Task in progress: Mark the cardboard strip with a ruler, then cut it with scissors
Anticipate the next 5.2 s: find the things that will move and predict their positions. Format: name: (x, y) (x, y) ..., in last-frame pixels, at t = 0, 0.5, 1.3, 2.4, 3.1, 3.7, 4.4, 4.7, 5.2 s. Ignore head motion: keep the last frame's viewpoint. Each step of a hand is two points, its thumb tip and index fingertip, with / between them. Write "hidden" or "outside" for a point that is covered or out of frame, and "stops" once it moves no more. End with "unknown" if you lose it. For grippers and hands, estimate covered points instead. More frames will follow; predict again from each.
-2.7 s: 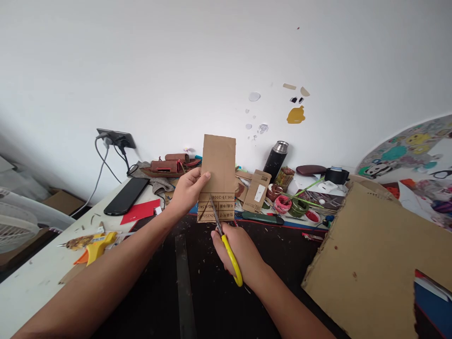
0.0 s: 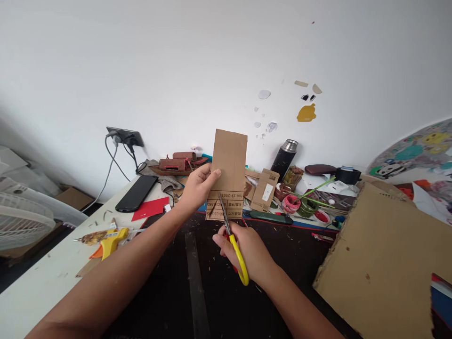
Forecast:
printed cardboard strip: (228, 174) (229, 176) (229, 179) (230, 180) (229, 180) (229, 179) (232, 184) (233, 186) (262, 185)
scissors with yellow and red handles: (232, 237) (232, 237) (232, 237) (231, 237) (231, 235) (231, 236) (252, 220) (259, 215) (268, 217)
right hand: (216, 237)/(218, 240) (211, 239)/(218, 238) (215, 231)/(220, 241) (220, 230)/(220, 239) (218, 231)/(218, 237) (220, 229)/(218, 238) (241, 204)/(236, 214) (250, 198)/(244, 215) (259, 194)/(260, 213)

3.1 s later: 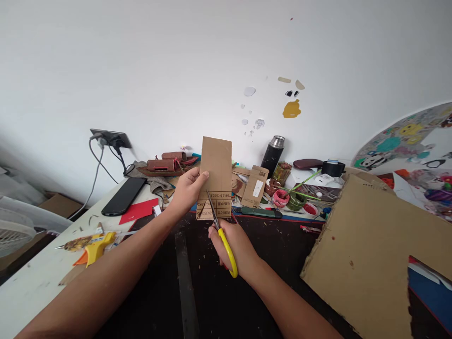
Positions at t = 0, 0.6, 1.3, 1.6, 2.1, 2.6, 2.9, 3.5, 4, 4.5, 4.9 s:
printed cardboard strip: (215, 178) (215, 176) (219, 181) (220, 183) (248, 181) (254, 178) (248, 182) stops
scissors with yellow and red handles: (220, 233) (220, 233) (240, 216) (246, 211) (255, 212) (258, 211) (255, 212) stops
right hand: (208, 229)/(208, 235) (209, 227)/(208, 236) (227, 201)/(225, 211) (237, 194)/(233, 212) (246, 190)/(248, 209) (249, 190)/(251, 206) (246, 191)/(247, 208) (246, 191)/(247, 207) (246, 192)/(248, 207) stops

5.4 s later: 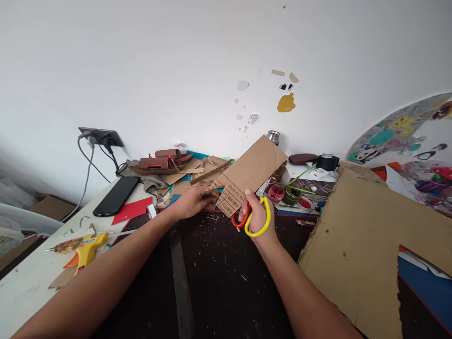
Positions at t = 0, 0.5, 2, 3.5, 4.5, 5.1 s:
printed cardboard strip: (249, 174) (241, 179) (238, 181) (226, 185) (185, 168) (181, 165)
scissors with yellow and red handles: (254, 210) (250, 209) (250, 208) (242, 211) (228, 217) (213, 233)
left hand: (217, 200)/(219, 203) (216, 193)/(215, 195) (219, 194)/(217, 193) (215, 202)/(218, 192) (173, 158)/(176, 158) (169, 155)/(169, 156)
right hand: (243, 187)/(245, 201) (238, 189)/(242, 205) (238, 190)/(243, 208) (228, 195)/(233, 211) (219, 202)/(210, 214) (194, 233)/(196, 236)

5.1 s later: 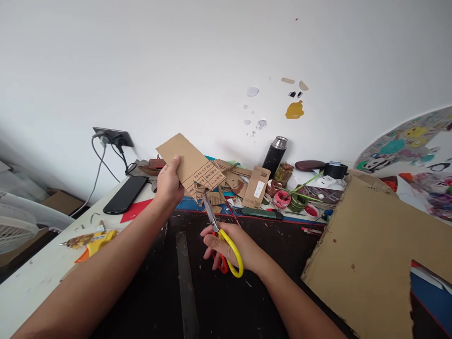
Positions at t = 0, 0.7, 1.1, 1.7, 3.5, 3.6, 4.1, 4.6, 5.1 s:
printed cardboard strip: (190, 167) (198, 173) (199, 172) (209, 180) (202, 175) (188, 170) (192, 168) stops
left hand: (179, 156)/(179, 158) (191, 161)/(192, 162) (196, 160)/(196, 161) (208, 166)/(208, 168) (193, 164)/(191, 165) (182, 162)/(181, 161) (181, 160)/(182, 159) (180, 159)/(179, 159) (186, 159)/(185, 161)
right hand: (202, 235)/(202, 237) (198, 239)/(202, 240) (199, 237)/(202, 239) (195, 238)/(202, 242) (204, 233)/(208, 241) (201, 237)/(206, 244) (195, 235)/(203, 242) (192, 251)/(199, 239) (195, 236)/(203, 240)

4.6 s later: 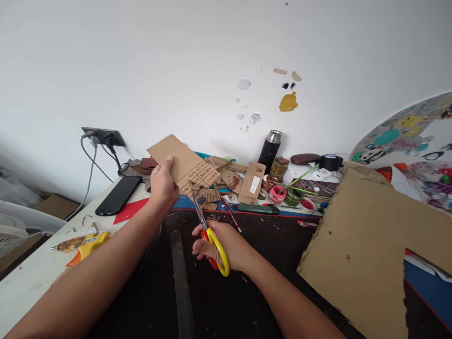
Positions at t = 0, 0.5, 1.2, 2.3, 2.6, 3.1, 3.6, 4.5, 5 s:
printed cardboard strip: (184, 165) (187, 166) (193, 171) (194, 172) (185, 164) (184, 163) (192, 170) (198, 174) (199, 176)
left hand: (172, 157)/(171, 157) (177, 157)/(177, 159) (185, 161)/(185, 162) (187, 162)/(189, 163) (176, 153)/(176, 156) (178, 150)/(177, 154) (188, 154)/(192, 156) (196, 159)/(200, 162) (199, 162)/(201, 165)
right hand: (185, 250)/(194, 237) (188, 235)/(197, 238) (190, 230)/(199, 236) (193, 225)/(203, 233) (191, 232)/(201, 236) (190, 237)/(199, 240) (194, 232)/(201, 237) (194, 232)/(201, 238) (196, 229)/(203, 238)

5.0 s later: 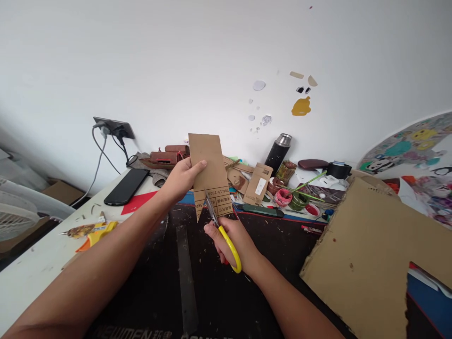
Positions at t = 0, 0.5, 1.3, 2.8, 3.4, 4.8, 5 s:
printed cardboard strip: (209, 174) (210, 176) (208, 175) (193, 161) (199, 166) (192, 162) (186, 158)
left hand: (210, 160)/(211, 163) (211, 161)/(211, 164) (206, 161)/(206, 164) (187, 150)/(187, 150) (194, 155)/(194, 155) (185, 153)/(185, 154) (178, 148)/(176, 147)

